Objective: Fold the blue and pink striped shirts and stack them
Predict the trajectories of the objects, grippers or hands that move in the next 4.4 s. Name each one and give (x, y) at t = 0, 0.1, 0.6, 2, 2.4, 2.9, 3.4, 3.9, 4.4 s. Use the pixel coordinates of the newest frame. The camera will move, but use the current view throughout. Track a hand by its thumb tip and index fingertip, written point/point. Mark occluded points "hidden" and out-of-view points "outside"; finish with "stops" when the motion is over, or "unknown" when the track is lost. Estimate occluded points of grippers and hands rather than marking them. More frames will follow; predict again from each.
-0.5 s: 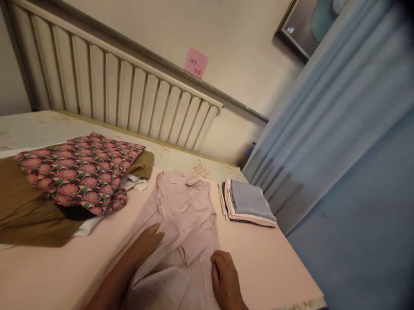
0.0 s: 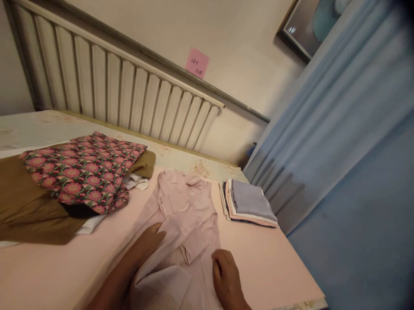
pale pink striped shirt: (182, 239) (182, 238) (179, 239) (176, 239) (187, 239) (184, 236) (175, 237) (174, 236) (173, 228)
left hand: (167, 232)/(171, 232) (167, 232)/(171, 231) (174, 239)/(183, 232) (186, 264)/(195, 266) (182, 242)/(190, 233) (166, 223)/(168, 209) (159, 214)/(160, 198) (151, 212)/(150, 194) (152, 212)/(151, 198)
right hand: (219, 261)/(213, 260) (218, 259)/(212, 258) (193, 255)/(189, 254) (175, 203)/(174, 202) (209, 212)/(207, 211) (221, 252)/(223, 254) (208, 265)/(207, 263) (184, 294)/(181, 285) (205, 197)/(202, 199)

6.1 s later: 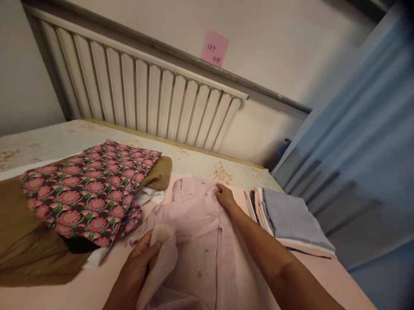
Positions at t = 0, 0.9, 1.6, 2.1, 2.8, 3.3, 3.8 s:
pale pink striped shirt: (197, 245) (195, 249) (194, 247) (195, 245) (196, 265) (194, 282) (193, 282)
left hand: (166, 242)/(165, 224) (165, 244)/(162, 224) (163, 243)/(162, 226) (166, 241)/(164, 228) (170, 246)/(171, 232) (173, 251)/(174, 234) (172, 250)/(173, 233)
right hand: (219, 192)/(215, 184) (215, 225)/(216, 210) (229, 195)/(229, 193) (224, 180)/(226, 179) (246, 238)/(245, 237) outside outside

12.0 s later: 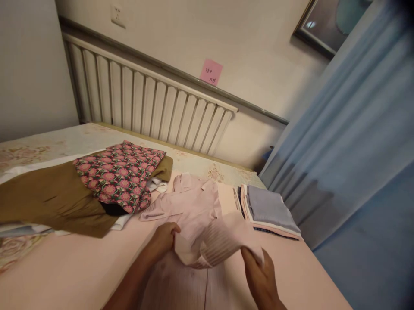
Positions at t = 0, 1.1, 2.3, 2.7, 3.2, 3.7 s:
pale pink striped shirt: (191, 234) (195, 223) (195, 219) (188, 225) (180, 232) (180, 234)
right hand: (240, 236)/(235, 232) (210, 188)/(208, 185) (157, 209)/(156, 206) (185, 156)/(183, 157) (191, 167)/(185, 165) (178, 176)/(173, 170)

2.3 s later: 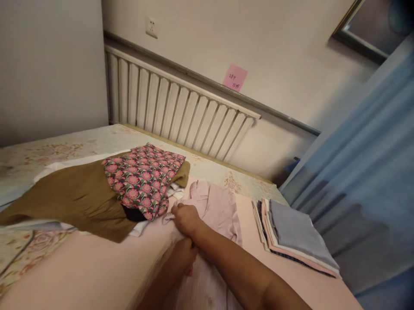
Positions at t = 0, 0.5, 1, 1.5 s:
pale pink striped shirt: (213, 232) (208, 241) (200, 248) (199, 250)
right hand: (175, 216)/(174, 213) (208, 163)/(206, 164) (213, 174)/(207, 172) (199, 183)/(193, 176)

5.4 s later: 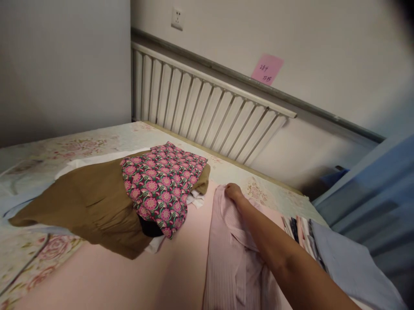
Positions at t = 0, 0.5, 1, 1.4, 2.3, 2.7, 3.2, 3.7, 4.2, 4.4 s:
pale pink striped shirt: (236, 254) (235, 256) (243, 267) (252, 288) (255, 297) (256, 301) (267, 308) (263, 303) outside outside
right hand: (223, 189)/(225, 187) (217, 183)/(219, 185) (237, 198)/(233, 195) outside outside outside outside outside outside outside

